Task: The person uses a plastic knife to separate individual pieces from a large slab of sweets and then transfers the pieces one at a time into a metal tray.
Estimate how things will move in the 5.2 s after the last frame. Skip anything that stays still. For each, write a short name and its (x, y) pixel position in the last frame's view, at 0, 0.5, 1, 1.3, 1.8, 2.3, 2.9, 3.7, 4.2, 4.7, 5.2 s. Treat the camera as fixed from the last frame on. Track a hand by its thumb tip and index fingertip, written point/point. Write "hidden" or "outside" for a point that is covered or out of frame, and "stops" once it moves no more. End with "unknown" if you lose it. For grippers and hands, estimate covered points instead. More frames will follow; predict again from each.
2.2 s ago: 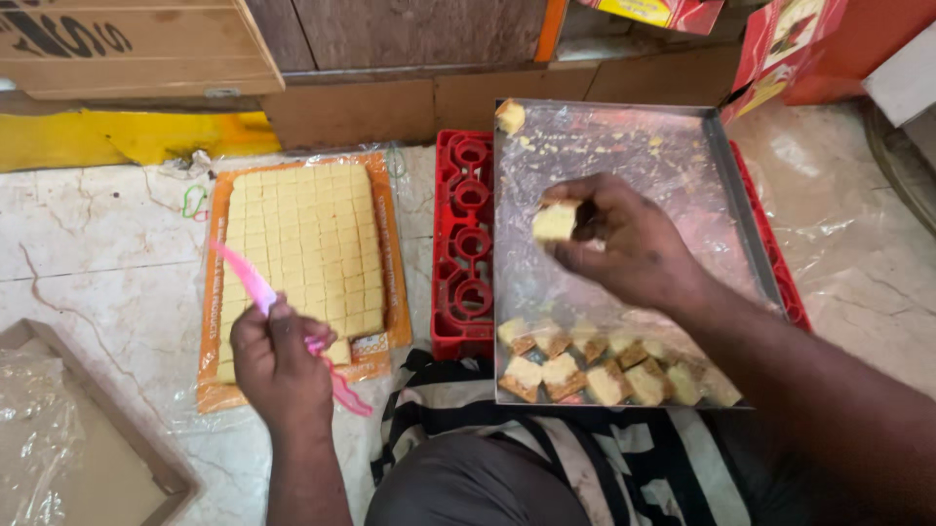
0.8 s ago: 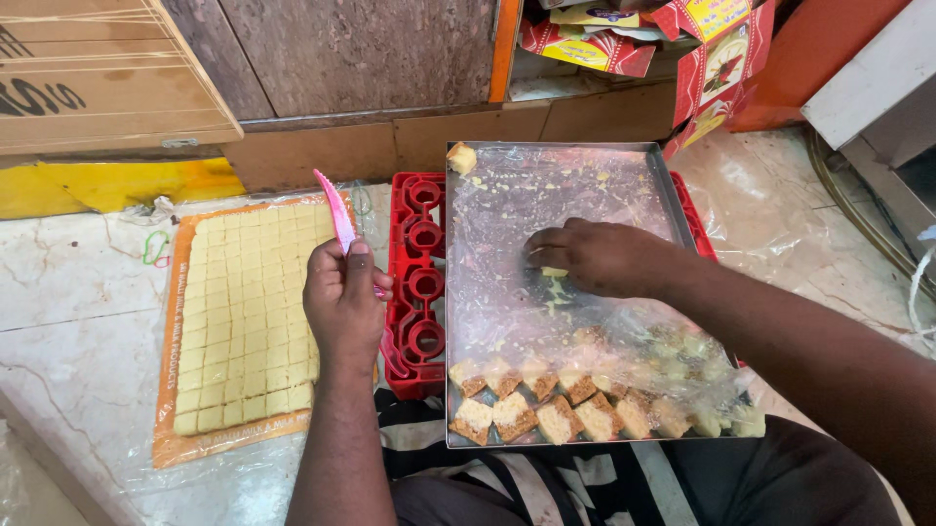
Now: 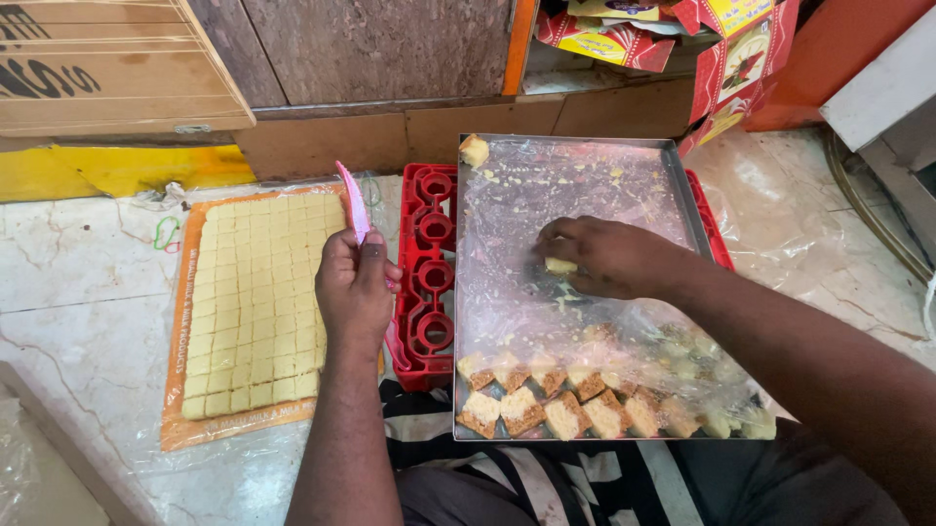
yellow sweet cube: (560, 263) (578, 255) (590, 240) (577, 243) (592, 198) (513, 150) (508, 154) (504, 157) (506, 159) stops
left hand: (376, 234)/(377, 241) (374, 237)/(377, 242) (373, 238)/(374, 243) (369, 236)/(371, 241) (369, 236)/(372, 242) (365, 234)/(368, 241) (362, 233)/(366, 241) (363, 235)/(367, 240) (362, 235)/(364, 242) (359, 239)/(363, 244) (356, 240)/(361, 248)
right hand: (573, 281)/(535, 251) (600, 276)/(566, 228) (609, 255)/(576, 223) (599, 264)/(556, 225) (587, 220)/(592, 185) (504, 165)/(511, 137) (503, 175)/(515, 148) (494, 171)/(516, 143) (496, 172)/(523, 142) (506, 182)/(524, 146) (518, 194)/(529, 147)

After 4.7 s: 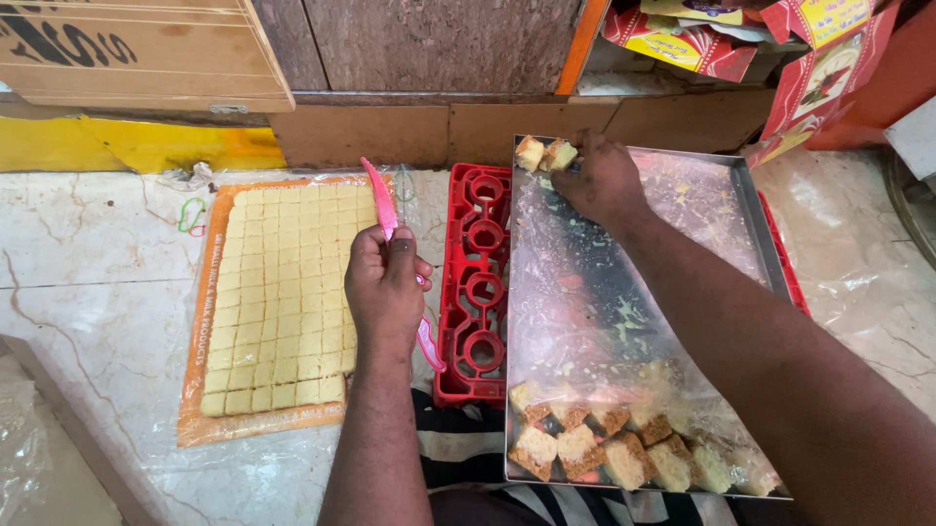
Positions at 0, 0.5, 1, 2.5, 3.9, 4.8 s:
pink plastic knife: (402, 260) (399, 261) (362, 269) (329, 425) outside (438, 248)
yellow sweet cube: (332, 389) (332, 389) (332, 389) (332, 389) (347, 415) (643, 270)
left hand: (404, 231)/(406, 237) (400, 233)/(405, 240) (364, 245)/(363, 250) (334, 451)/(331, 450) outside/(283, 520) (458, 253)/(444, 256)
right hand: (556, 177)/(578, 139) (568, 191)/(583, 140) (631, 165)/(647, 135) (368, 443)/(365, 394) (334, 446)/(327, 416) (650, 294)/(634, 254)

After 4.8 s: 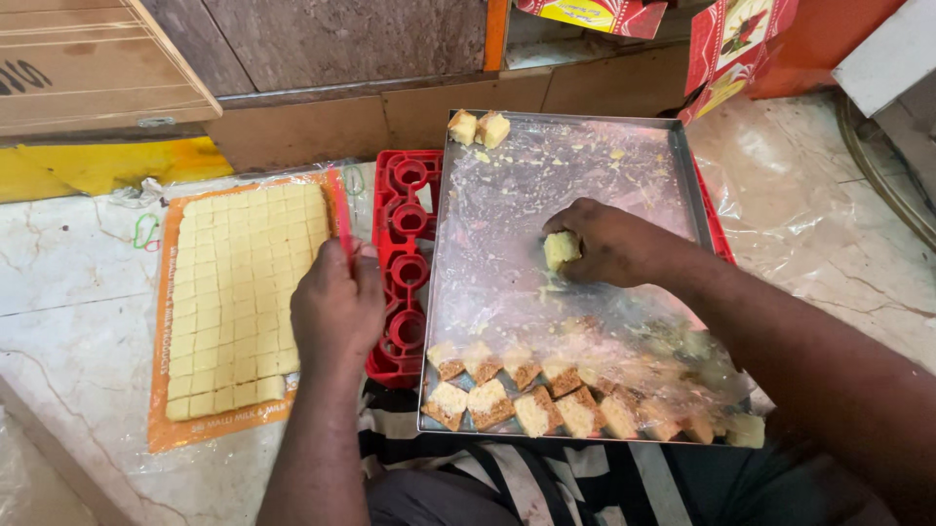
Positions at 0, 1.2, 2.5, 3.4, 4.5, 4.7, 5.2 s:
pink plastic knife: (348, 248) (308, 269) (297, 263) (294, 258) stops
yellow sweet cube: (560, 250) (566, 235) (574, 233) (583, 223) (519, 119) stops
left hand: (367, 251)/(356, 255) (333, 250)/(323, 254) (322, 247)/(312, 251) (318, 244)/(312, 252) (309, 233)/(311, 242) stops
right hand: (567, 273)/(552, 235) (576, 262)/(547, 211) (605, 262)/(571, 193) (590, 252)/(568, 199) (513, 138)/(533, 103) (513, 139)/(529, 106) (513, 148)/(531, 94)

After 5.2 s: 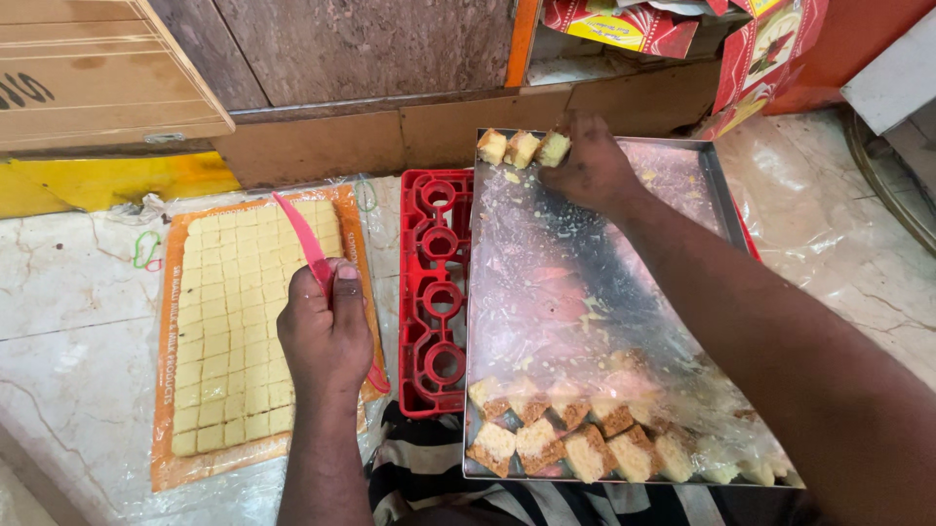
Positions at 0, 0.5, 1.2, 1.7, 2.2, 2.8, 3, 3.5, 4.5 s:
pink plastic knife: (329, 285) (433, 297) (448, 319) (452, 339) (459, 348) (236, 360) (227, 414) (283, 451) (295, 460)
yellow sweet cube: (279, 419) (279, 419) (279, 419) (279, 419) (279, 419) (279, 419) (279, 419) (279, 419) (312, 419)
left hand: (346, 267)/(345, 274) (450, 301)/(432, 301) (448, 340)/(445, 324) (463, 355)/(450, 355) (464, 361)/(453, 364) (238, 353)/(249, 359) (234, 423)/(232, 432) (289, 478)/(283, 475) (292, 491)/(298, 486)
right hand: (545, 175)/(564, 122) (554, 271)/(534, 238) (565, 299)/(534, 287) (540, 163)/(557, 128) (539, 162)/(557, 130) (412, 125)/(450, 123) (186, 316)/(208, 343) (308, 453)/(324, 423) (335, 446)/(339, 405)

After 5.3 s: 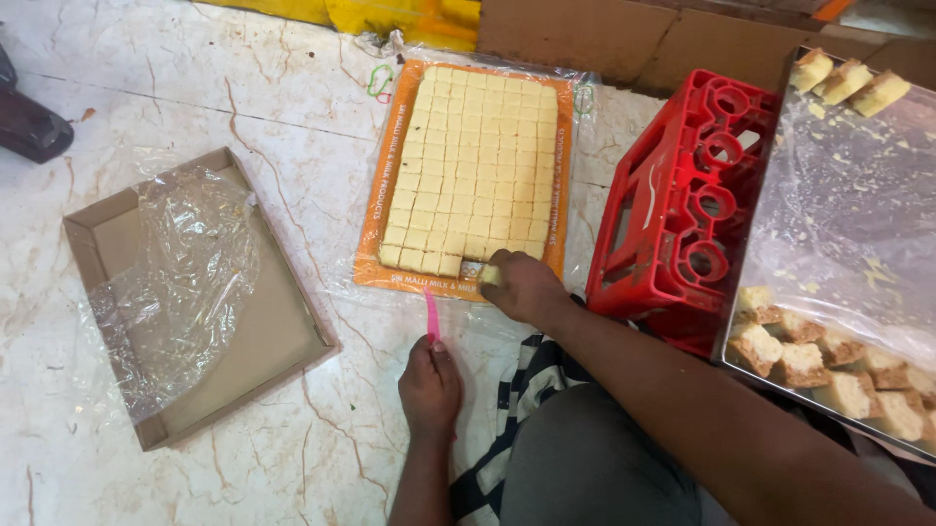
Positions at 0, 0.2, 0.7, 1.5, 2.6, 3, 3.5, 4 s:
pink plastic knife: (434, 339) (429, 338) (495, 202) (715, 109) (707, 117) (698, 109) (695, 110) (689, 106)
yellow sweet cube: (490, 273) (514, 260) outside outside outside outside outside outside
left hand: (437, 343)/(433, 335) (432, 341)/(434, 338) (498, 184)/(495, 185) (732, 100)/(713, 96) (724, 103)/(708, 102) (715, 97)/(701, 98) (711, 97)/(697, 98) (708, 92)/(691, 94)
right hand: (484, 290)/(495, 264) (510, 268)/(513, 249) outside outside/(918, 200) outside outside outside outside

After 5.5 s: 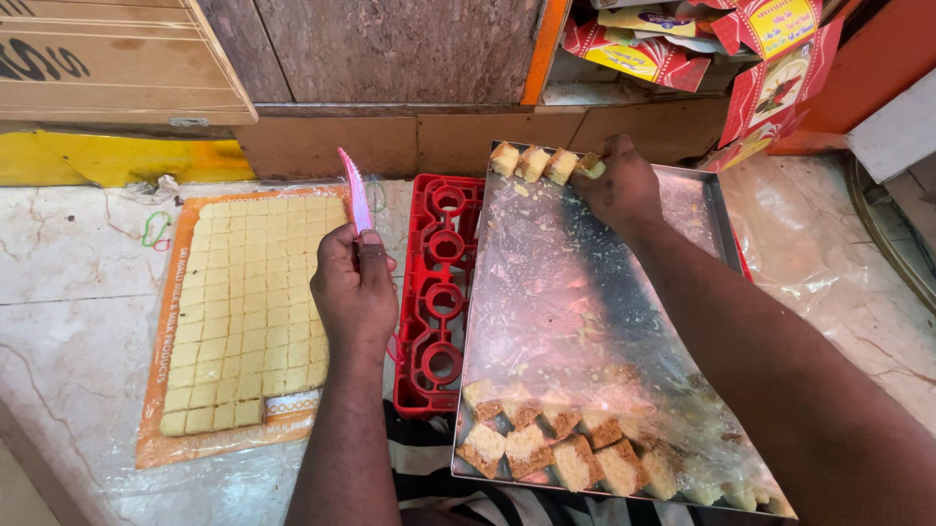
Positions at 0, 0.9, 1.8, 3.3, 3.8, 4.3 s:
pink plastic knife: (366, 248) (310, 261) (241, 459) (245, 466) (210, 525) outside
yellow sweet cube: (249, 412) (249, 412) (249, 412) (267, 439) (253, 441) outside
left hand: (371, 236)/(364, 233) (311, 240)/(308, 238) (245, 488)/(243, 489) (239, 511)/(241, 473) outside/(205, 517) outside/(203, 505)
right hand: (574, 179)/(608, 149) (638, 136)/(656, 107) (279, 483)/(294, 460) (291, 453)/(306, 405) (270, 453)/(276, 422) outside/(240, 515)

